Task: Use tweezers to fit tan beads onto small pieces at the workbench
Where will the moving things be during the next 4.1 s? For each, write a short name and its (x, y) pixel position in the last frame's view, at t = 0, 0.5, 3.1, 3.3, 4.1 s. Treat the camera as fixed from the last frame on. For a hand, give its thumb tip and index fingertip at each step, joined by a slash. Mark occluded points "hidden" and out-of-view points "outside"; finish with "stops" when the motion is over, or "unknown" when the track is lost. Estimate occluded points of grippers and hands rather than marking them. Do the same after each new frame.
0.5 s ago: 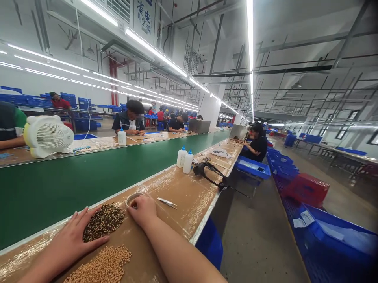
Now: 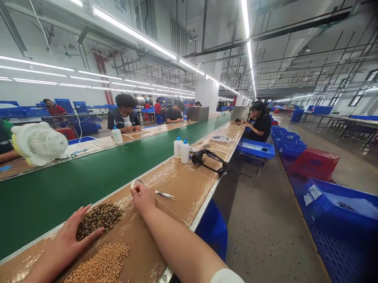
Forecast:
thin roll of white tape: (138, 186) (137, 188) (138, 194) stops
right hand: (132, 191)/(134, 192) (135, 192)/(134, 193) (165, 192)/(167, 193) unknown

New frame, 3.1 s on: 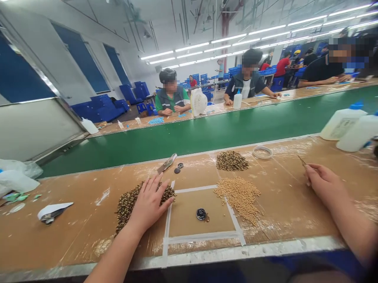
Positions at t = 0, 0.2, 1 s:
metal tweezers: (303, 162) (304, 163) (310, 167)
left hand: (172, 197)/(172, 181) (204, 211)/(203, 188) (276, 227)/(266, 188)

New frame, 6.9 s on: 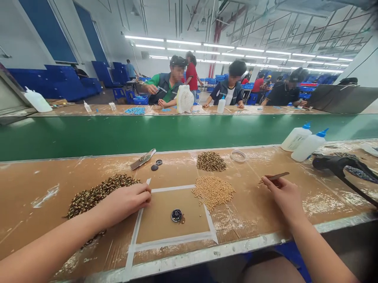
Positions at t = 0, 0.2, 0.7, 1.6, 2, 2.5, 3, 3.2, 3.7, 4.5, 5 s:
metal tweezers: (275, 177) (238, 163) (203, 167) (205, 167) (204, 165) (203, 165) (203, 165) (203, 165) (186, 191) (186, 191) (204, 165)
right hand: (262, 178)/(263, 178) (226, 168)/(227, 167) (198, 172)/(200, 172) (195, 171)/(196, 170) (195, 168)/(196, 168) (195, 169)/(196, 168) (195, 168)/(196, 168) (195, 167)/(196, 168) (178, 209)/(180, 208) (178, 201)/(181, 202) (197, 165)/(198, 166)

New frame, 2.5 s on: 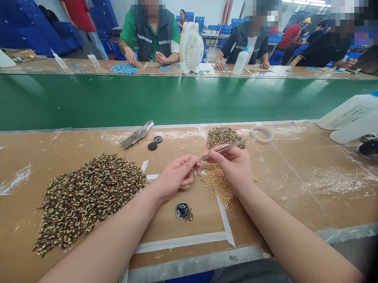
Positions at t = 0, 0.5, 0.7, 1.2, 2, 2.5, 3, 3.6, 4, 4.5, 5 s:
metal tweezers: (222, 149) (221, 150) (221, 150) (195, 184) (195, 185) (220, 149) (220, 149) (231, 132) (211, 124) (219, 131) (217, 149)
left hand: (198, 157)/(199, 168) (199, 159)/(201, 168) (200, 159)/(202, 169) (191, 161)/(179, 164) (197, 157)/(195, 157) (200, 160)/(197, 158) (200, 160)/(195, 159) (195, 157)/(191, 158) (192, 158)/(188, 157) (186, 157)/(190, 157) (193, 152)/(195, 160)
right hand: (209, 154)/(210, 152) (208, 153)/(209, 152) (209, 152)/(210, 152) (184, 210)/(187, 206) (184, 199)/(188, 198) (211, 149)/(211, 149) (209, 149)/(210, 150) (217, 135)/(218, 133) (204, 128)/(206, 130) (204, 135)/(207, 135) (203, 152)/(205, 151)

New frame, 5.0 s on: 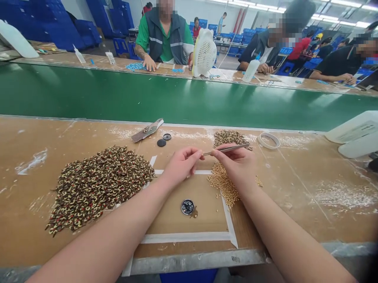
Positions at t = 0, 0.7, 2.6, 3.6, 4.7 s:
metal tweezers: (227, 149) (226, 147) (220, 158) (205, 181) (228, 148)
left hand: (203, 150)/(203, 159) (204, 151)/(202, 161) (207, 151)/(203, 149) (207, 159)/(207, 155) (207, 158)/(200, 158)
right hand: (213, 151)/(215, 151) (217, 147)/(218, 148) (201, 167)/(203, 167) (195, 196)/(198, 195) (218, 146)/(217, 147)

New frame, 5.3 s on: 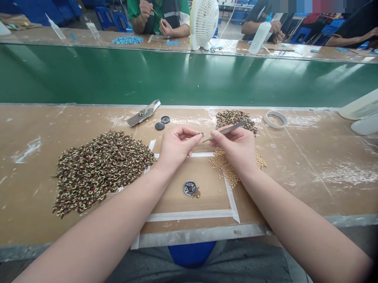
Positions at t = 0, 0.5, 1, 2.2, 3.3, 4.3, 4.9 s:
metal tweezers: (226, 130) (251, 116) (231, 96) (219, 132) (229, 125) (227, 126) (202, 170)
small dark brown piece: (202, 134) (192, 126) (197, 133) hidden hidden hidden (203, 134)
left hand: (205, 136)/(198, 137) (194, 127)/(186, 128) (198, 132)/(192, 134) (194, 128)/(199, 136) (200, 128)/(200, 137) (201, 128)/(201, 141) (203, 135)/(205, 131)
right hand: (212, 131)/(213, 134) (240, 113)/(231, 120) (221, 97)/(223, 99) (218, 136)/(213, 132) (225, 123)/(223, 124) (225, 123)/(222, 126) (198, 178)/(197, 180)

